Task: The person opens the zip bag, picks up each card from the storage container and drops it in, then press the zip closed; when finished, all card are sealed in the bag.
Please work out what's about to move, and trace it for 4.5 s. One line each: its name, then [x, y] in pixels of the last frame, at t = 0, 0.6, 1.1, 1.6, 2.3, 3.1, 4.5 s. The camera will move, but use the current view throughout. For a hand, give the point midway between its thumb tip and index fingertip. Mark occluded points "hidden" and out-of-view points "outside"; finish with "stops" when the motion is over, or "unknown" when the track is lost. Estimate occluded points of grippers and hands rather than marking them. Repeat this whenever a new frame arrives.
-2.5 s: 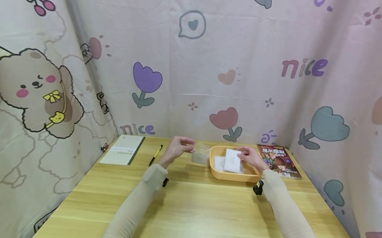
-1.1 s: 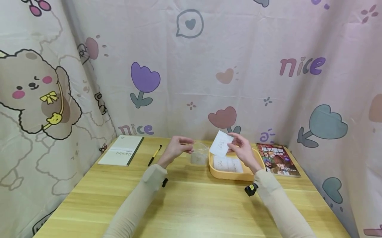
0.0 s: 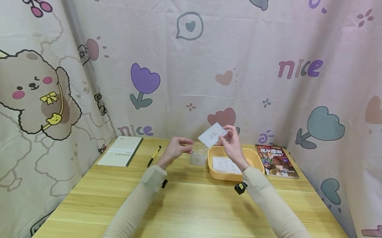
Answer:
white card with drawing: [213, 136] [205, 136] [202, 141] [200, 145] [199, 151] hidden hidden
right hand: [218, 132] [209, 134] [205, 137] [203, 141] [202, 146] [212, 145] [220, 161]

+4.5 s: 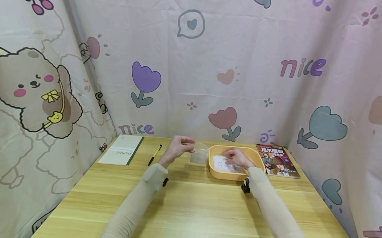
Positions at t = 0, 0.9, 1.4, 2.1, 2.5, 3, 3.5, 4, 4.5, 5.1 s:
white card with drawing: [222, 163] [223, 162] [224, 160] [225, 153] [222, 146] [220, 138] [210, 135] [205, 140] [203, 145] [202, 148]
right hand: [221, 160] [223, 161] [226, 156] [228, 147] [226, 140] [225, 133] [215, 131] [208, 135] [206, 140] [204, 143]

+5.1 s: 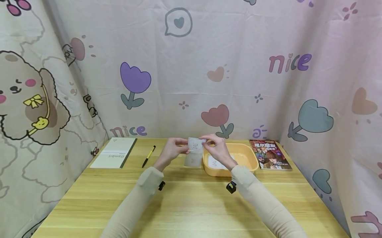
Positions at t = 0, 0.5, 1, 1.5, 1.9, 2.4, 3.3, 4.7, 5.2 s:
white card with drawing: hidden hidden hidden [216, 162] [216, 162] [216, 162] [216, 162] [216, 154] [214, 150]
right hand: [197, 142] [198, 145] [199, 145] [207, 145] [211, 151] [215, 157] [216, 164] [218, 148] [217, 144]

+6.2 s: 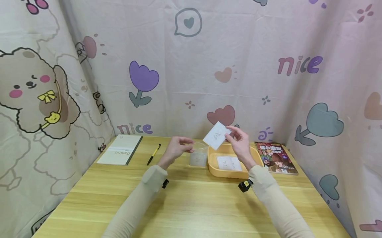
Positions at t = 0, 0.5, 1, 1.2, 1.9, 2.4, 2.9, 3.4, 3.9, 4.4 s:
white card with drawing: [217, 136] [211, 135] [206, 136] [204, 139] [201, 147] [200, 151] hidden hidden hidden hidden
right hand: [223, 131] [217, 131] [211, 132] [209, 134] [204, 143] [203, 146] [205, 146] [212, 145] [218, 149] [223, 154]

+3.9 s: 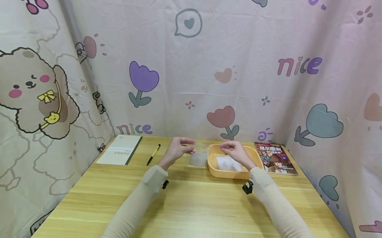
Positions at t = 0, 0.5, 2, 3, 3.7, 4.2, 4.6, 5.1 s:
white card with drawing: [225, 163] [225, 163] [225, 163] [224, 159] [222, 148] [220, 144] [220, 140] [216, 138]
right hand: [218, 149] [223, 155] [225, 163] [225, 153] [224, 144] [224, 139] [224, 136] [221, 135]

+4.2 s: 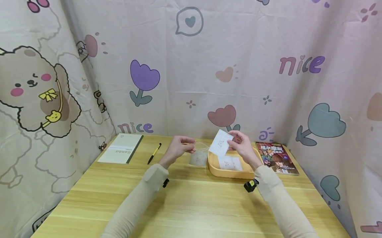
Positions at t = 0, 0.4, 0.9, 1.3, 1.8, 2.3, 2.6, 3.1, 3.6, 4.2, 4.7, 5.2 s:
white card with drawing: [221, 143] [221, 140] [217, 137] [211, 134] [205, 141] [203, 145] [202, 147] [201, 147] [199, 152] hidden hidden hidden
right hand: [225, 138] [225, 135] [222, 135] [217, 133] [210, 137] [207, 140] [205, 142] [204, 143] [203, 146] [207, 146] [215, 146] [222, 150]

